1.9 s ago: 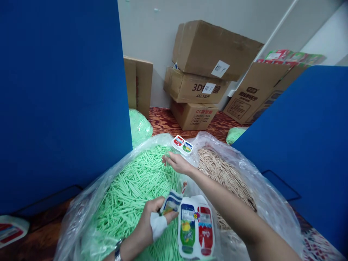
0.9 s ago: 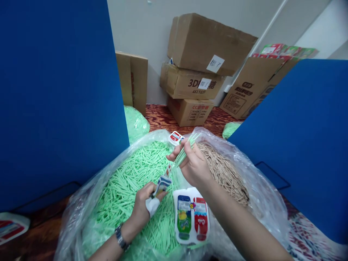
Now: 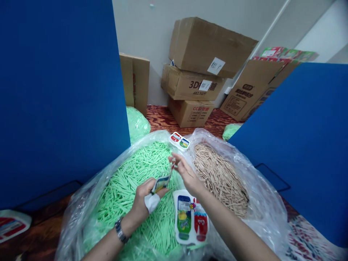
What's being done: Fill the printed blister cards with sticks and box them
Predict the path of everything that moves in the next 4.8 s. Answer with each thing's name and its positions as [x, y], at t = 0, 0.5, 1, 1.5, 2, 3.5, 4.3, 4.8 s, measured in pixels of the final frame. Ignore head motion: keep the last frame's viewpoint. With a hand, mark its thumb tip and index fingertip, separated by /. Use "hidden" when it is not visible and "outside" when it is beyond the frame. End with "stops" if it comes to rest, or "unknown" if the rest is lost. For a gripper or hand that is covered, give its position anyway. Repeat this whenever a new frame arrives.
soda-print blister card: [163, 182] [162, 180] [130, 160] [128, 160] [138, 164] [128, 164] stops
soda-print blister card: [191, 216] [191, 216] [191, 216] [193, 203] [198, 195] [189, 204] [182, 195] [185, 196]
left hand: [166, 190]/[164, 187] [159, 182]/[155, 176] [134, 159]/[130, 154] [126, 157]/[115, 153] [141, 169]/[134, 154] [188, 210]/[180, 215] [186, 206]/[183, 204] [189, 208]/[188, 206]
right hand: [180, 164]/[174, 157] [172, 169]/[171, 169] [195, 203]/[194, 190] [196, 188]/[197, 187] [201, 179]/[201, 184] [184, 197]/[188, 197] [198, 164]/[201, 162] [196, 164]/[197, 161]

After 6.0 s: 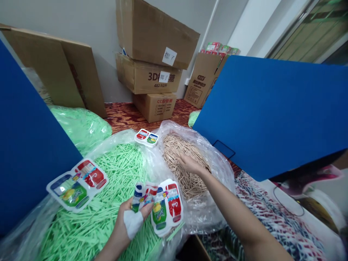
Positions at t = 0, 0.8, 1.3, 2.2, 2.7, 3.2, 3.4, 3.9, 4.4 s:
soda-print blister card: [145, 196] [145, 196] [142, 194] [140, 197] [134, 211] [128, 203] [125, 206] [132, 208] [122, 212]
bunch of brown sticks: [180, 160] [181, 161] [169, 159] [148, 185] hidden hidden hidden hidden hidden
left hand: [153, 207]/[149, 202] [151, 202]/[150, 200] [147, 200]/[147, 193] [142, 203]/[141, 205] [134, 216]/[132, 219] [131, 210]/[130, 208] [132, 210]/[130, 209] [128, 210]/[124, 210] [130, 212]/[122, 223]
right hand: [178, 158]/[178, 159] [179, 153]/[179, 155] [164, 160]/[160, 160] [151, 165]/[143, 158] [127, 177]/[122, 171] [137, 184]/[134, 168] [134, 190]/[126, 187] [133, 200]/[131, 198] [120, 211]/[128, 207]

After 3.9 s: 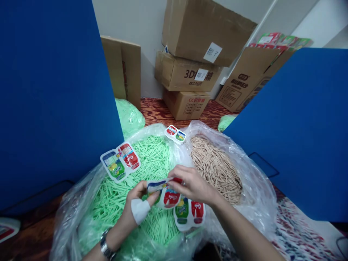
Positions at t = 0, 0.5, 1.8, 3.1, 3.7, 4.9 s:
soda-print blister card: [164, 193] [154, 193] [168, 194] [161, 183] [163, 175] [161, 170]
bunch of green sticks: hidden hidden hidden [178, 138] [183, 151] hidden
left hand: [159, 193]/[155, 192] [160, 196]/[153, 203] [164, 204]/[153, 207] [163, 192]/[159, 192] [161, 182]/[157, 191] [157, 180]/[152, 169]
right hand: [168, 186]/[165, 184] [155, 191]/[159, 191] [155, 153]/[153, 153] [176, 141]/[171, 142] [175, 158]/[170, 156] [172, 157]/[170, 159]

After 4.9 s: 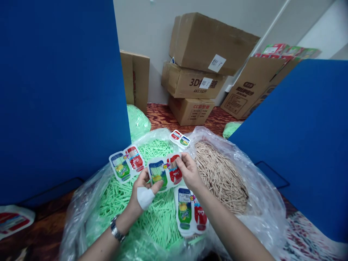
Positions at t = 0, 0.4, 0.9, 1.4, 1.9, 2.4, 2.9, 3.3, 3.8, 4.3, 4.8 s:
soda-print blister card: [165, 172] [149, 176] [131, 162] [134, 161] stops
soda-print blister card: [191, 210] [191, 210] [191, 210] [191, 197] [192, 193] [191, 201] [185, 192] [184, 192] [184, 193] [188, 191] [187, 189]
left hand: [162, 181]/[157, 170] [148, 174]/[145, 167] [128, 158]/[113, 148] [186, 214]/[190, 202] [187, 213]/[190, 193] [194, 201]/[189, 206] [193, 199]/[187, 200] [192, 200]/[185, 203] [191, 202]/[188, 202] [197, 201]/[192, 200] [197, 196]/[193, 196]
right hand: [176, 160]/[175, 162] [180, 174]/[178, 165] [192, 189]/[194, 187] [193, 181]/[192, 180] [196, 178]/[195, 179] [195, 183]/[194, 185] [206, 160]/[204, 161] [197, 161]/[199, 159] [202, 162]/[204, 162] [211, 165]/[209, 167] [213, 161]/[209, 163]

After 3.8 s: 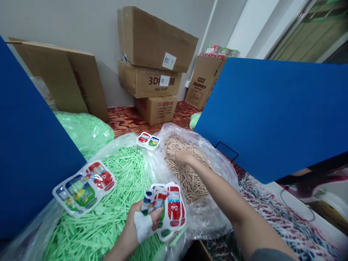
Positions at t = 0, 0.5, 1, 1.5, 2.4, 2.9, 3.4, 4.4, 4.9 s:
soda-print blister card: [154, 201] [158, 197] [157, 195] [157, 194] [155, 191] [146, 194] [131, 219] [60, 207] [74, 201]
bunch of brown sticks: hidden hidden [183, 159] [183, 161] [162, 172] hidden hidden hidden hidden
left hand: [162, 208]/[160, 208] [167, 205]/[164, 205] [166, 200]/[164, 200] [167, 198]/[164, 199] [162, 193]/[159, 194] [155, 200]/[152, 197] [138, 225]/[137, 225] [72, 218]/[71, 211] [83, 214]/[82, 214]
right hand: [172, 159]/[174, 158] [180, 160]/[179, 162] [180, 156]/[178, 159] [178, 157]/[178, 161] [163, 174]/[158, 166] [153, 187]/[145, 181] [130, 223]/[143, 220] [119, 201]/[121, 200] [121, 201]/[118, 198]

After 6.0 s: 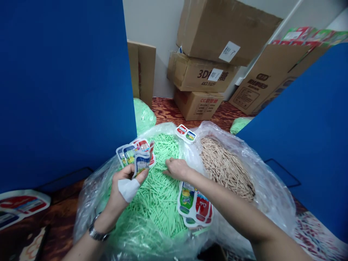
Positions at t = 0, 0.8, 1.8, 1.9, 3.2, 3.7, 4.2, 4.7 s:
soda-print blister card: [144, 159] [149, 161] [151, 161] [152, 161] [168, 171] [169, 166] [170, 170] [167, 171]
bunch of green sticks: [166, 167] [171, 159] [171, 157] [173, 153] [185, 153] [172, 161] hidden hidden
left hand: [147, 171]/[145, 169] [151, 172]/[149, 169] [153, 172]/[149, 174] [153, 172]/[148, 176] [168, 177]/[164, 184] [167, 176]/[163, 180] [159, 171]/[160, 177] [164, 172]/[157, 174]
right hand: [164, 172]/[168, 165] [167, 162]/[170, 164] [169, 158]/[167, 161] [171, 156]/[169, 158] [181, 154]/[174, 155] [178, 163]/[172, 148] [183, 153]/[180, 156] [180, 155]/[177, 156]

